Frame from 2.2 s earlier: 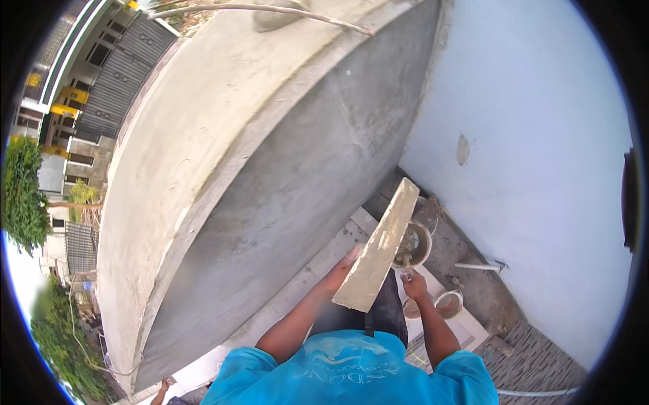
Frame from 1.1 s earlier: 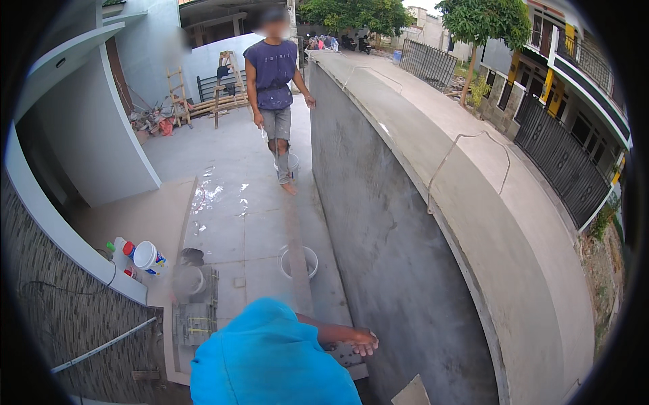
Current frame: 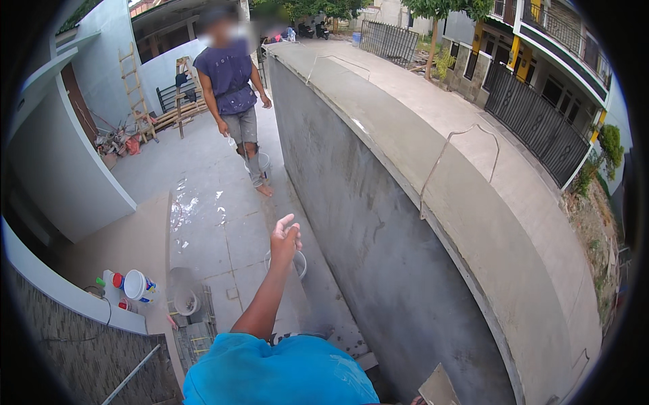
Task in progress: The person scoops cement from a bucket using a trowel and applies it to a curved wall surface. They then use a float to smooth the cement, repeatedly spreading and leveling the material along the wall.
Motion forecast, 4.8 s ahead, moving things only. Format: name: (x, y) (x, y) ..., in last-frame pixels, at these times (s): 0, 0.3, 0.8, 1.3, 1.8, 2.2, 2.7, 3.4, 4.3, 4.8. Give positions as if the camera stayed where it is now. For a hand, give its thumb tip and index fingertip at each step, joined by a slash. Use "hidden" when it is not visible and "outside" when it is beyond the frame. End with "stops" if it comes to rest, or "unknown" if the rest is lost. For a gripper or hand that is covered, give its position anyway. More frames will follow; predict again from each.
rectangular plastering float: (439, 388) (440, 388) (444, 385) (427, 345) (373, 326) (364, 314) (366, 311) (376, 317) (371, 312) (368, 309)
left hand: (298, 225)/(292, 215) (353, 255)/(353, 246) (340, 258)/(346, 247) (329, 250)/(337, 239) (71, 142)/(60, 131) unknown
right hand: outside/(444, 394) outside/(443, 393) outside/(448, 391) (418, 359)/(426, 343) (390, 332)/(394, 317) (383, 326)/(385, 312) (386, 328)/(387, 315) (388, 334)/(390, 325) (361, 318)/(357, 308) (373, 324)/(368, 315)

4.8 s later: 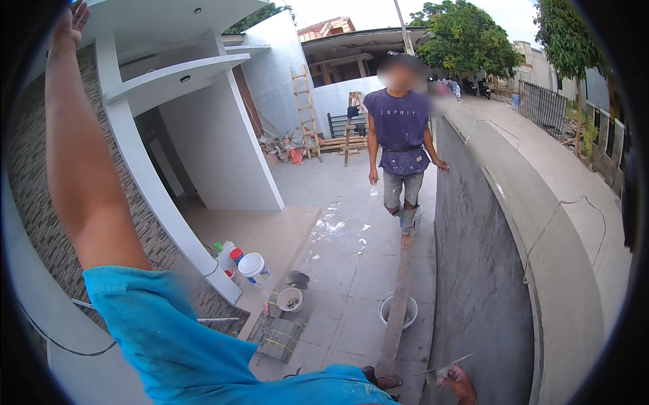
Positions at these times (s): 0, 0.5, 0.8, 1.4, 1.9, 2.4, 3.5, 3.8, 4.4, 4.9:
rectangular plastering float: (444, 368) (438, 388) (438, 394) (442, 395) (445, 393) (444, 399) (438, 395) (442, 393) (439, 396) outside
right hand: (439, 382)/(440, 374) (423, 403)/(428, 395) outside/(433, 400) outside/(438, 403) outside/(440, 404) outside outside outside/(437, 404) outside outside

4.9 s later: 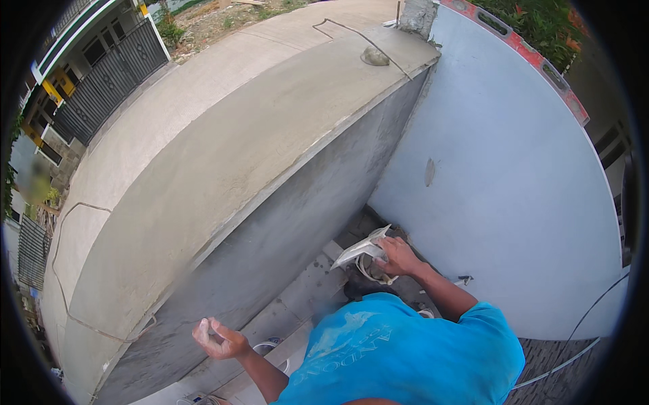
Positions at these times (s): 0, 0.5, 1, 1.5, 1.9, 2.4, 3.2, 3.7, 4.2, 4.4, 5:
rectangular plastering float: (361, 247) (443, 178) (457, 81) (408, 51) (387, 58) (404, 46) (415, 44) (402, 51) (431, 49) (432, 52) (431, 45)
left hand: (210, 323)/(203, 319) (251, 266)/(244, 263) (266, 237)/(224, 252) (280, 236)/(224, 250) (278, 239)/(238, 243) (274, 248)/(243, 257) (275, 257)/(241, 259) (274, 260)/(238, 263) (270, 249)/(250, 266) (270, 248)/(245, 262) (269, 253)/(238, 258)
right hand: (376, 261)/(374, 241) (444, 196)/(451, 189) (472, 93)/(476, 85) (428, 56)/(425, 45) (406, 58)/(401, 47) (407, 41)/(410, 40) (413, 40)/(417, 37) (400, 43)/(406, 50) (433, 42)/(437, 49) (431, 46)/(434, 51) (427, 37)/(431, 43)

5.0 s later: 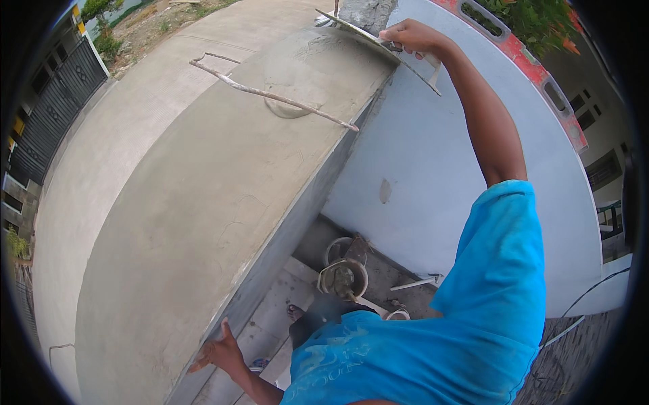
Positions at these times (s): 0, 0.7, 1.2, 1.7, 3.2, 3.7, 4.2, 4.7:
rectangular plastering float: (383, 47) (318, 83) (380, 52) (380, 46) (373, 66) (371, 42) (355, 50) (315, 100)
left hand: (224, 325)/(197, 333) (226, 326)/(199, 335) (224, 327)/(190, 336) (225, 326)/(193, 333) (222, 326)/(193, 334) (223, 326)/(190, 336) (227, 321)/(215, 341) (227, 322)/(207, 335)
right hand: (378, 36)/(383, 43) (313, 64)/(333, 75) (378, 44)/(384, 52) (373, 37)/(381, 45) (367, 62)/(372, 58) (366, 31)/(378, 38) (345, 39)/(360, 44) (296, 76)/(313, 82)

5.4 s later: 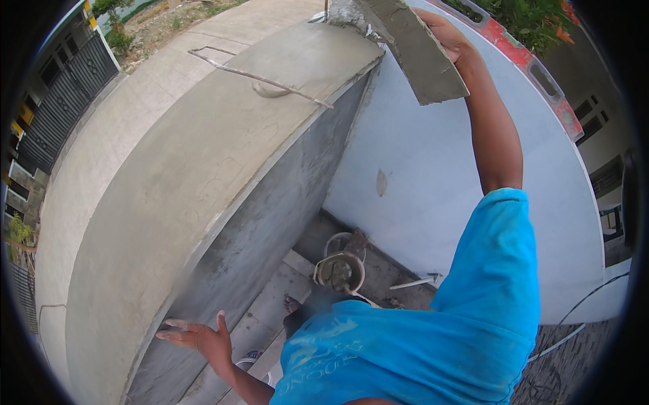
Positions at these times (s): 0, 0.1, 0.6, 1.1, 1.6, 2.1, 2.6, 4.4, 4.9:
rectangular plastering float: (414, 46) (429, 49) (415, 58) (380, 47) (392, 49) (389, 53) (386, 41) (307, 66) (439, 62)
left hand: (216, 312)/(165, 322) (224, 321)/(172, 318) (258, 244)/(244, 219) (216, 290)/(213, 282) (208, 290)/(206, 281) (209, 289)/(206, 284) (211, 286)/(208, 282) (219, 281)/(212, 276) (282, 252)/(259, 221)
right hand: (408, 12)/(392, 17) (421, 9)/(402, 14) (414, 33)/(406, 42) (360, 33)/(366, 37) (343, 24)/(350, 31) (361, 34)/(375, 35) (353, 24)/(371, 31) (293, 47)/(308, 59) (442, 25)/(417, 29)

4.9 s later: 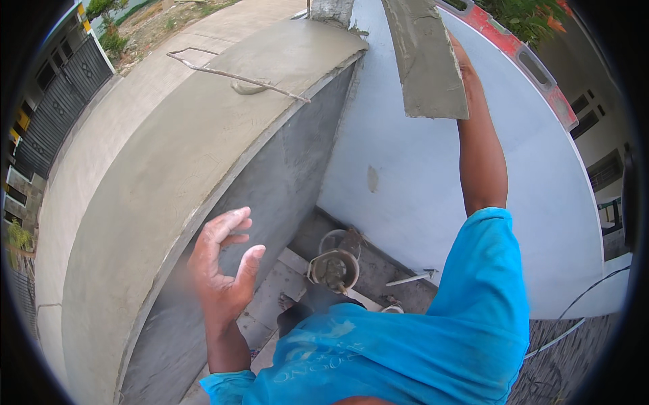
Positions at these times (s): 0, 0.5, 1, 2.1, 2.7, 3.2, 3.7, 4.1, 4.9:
rectangular plastering float: (426, 53) (373, 104) (353, 105) (372, 81) (257, 100) (296, 68) (198, 152) (290, 60) (281, 56)
bent rebar clamp: (235, 76) (234, 78) (261, 38) (265, 27) stops
left hand: (260, 246)/(237, 214) (238, 71)/(195, 71) (274, 29)/(226, 25) (290, 209)/(289, 195) (154, 357)/(170, 343) (145, 361)/(160, 331) (148, 365)/(162, 332) stops
right hand: (427, 15)/(403, 20) (383, 101)/(369, 103) (362, 101)/(348, 101) (395, 64)/(376, 79) (237, 91)/(256, 86) (281, 54)/(297, 57) (177, 138)/(206, 133) (287, 46)/(294, 53) (268, 46)/(287, 49)

